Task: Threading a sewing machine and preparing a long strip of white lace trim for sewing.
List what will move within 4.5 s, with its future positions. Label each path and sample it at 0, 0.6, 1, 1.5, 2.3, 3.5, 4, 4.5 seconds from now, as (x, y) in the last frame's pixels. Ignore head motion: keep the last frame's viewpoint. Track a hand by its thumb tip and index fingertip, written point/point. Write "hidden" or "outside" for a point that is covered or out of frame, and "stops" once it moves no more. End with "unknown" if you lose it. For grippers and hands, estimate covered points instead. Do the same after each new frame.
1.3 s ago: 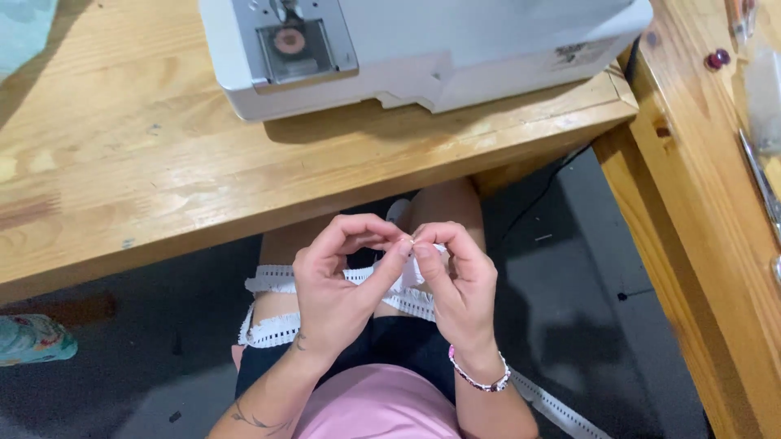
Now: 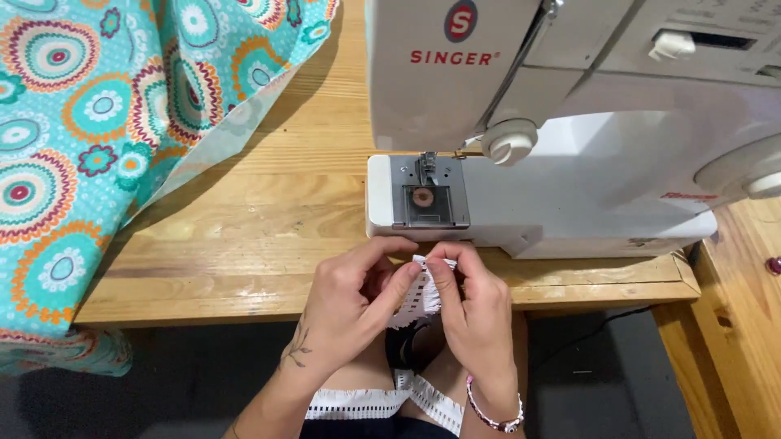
white lace trim strip: (417, 293) (419, 300) (419, 302) (420, 301) (420, 302) (416, 306) stops
left hand: (415, 269)/(415, 253) (411, 270)/(405, 279) (411, 271)/(404, 279) (411, 271)/(404, 280) (410, 273)/(403, 282) (414, 277)/(414, 260) (411, 276)/(414, 271) (412, 277)/(410, 273)
right hand: (433, 261)/(431, 262) (433, 265)/(430, 263) (432, 266)/(429, 267) (432, 267)/(430, 266) (432, 268)/(430, 268) (422, 279)/(430, 261) stops

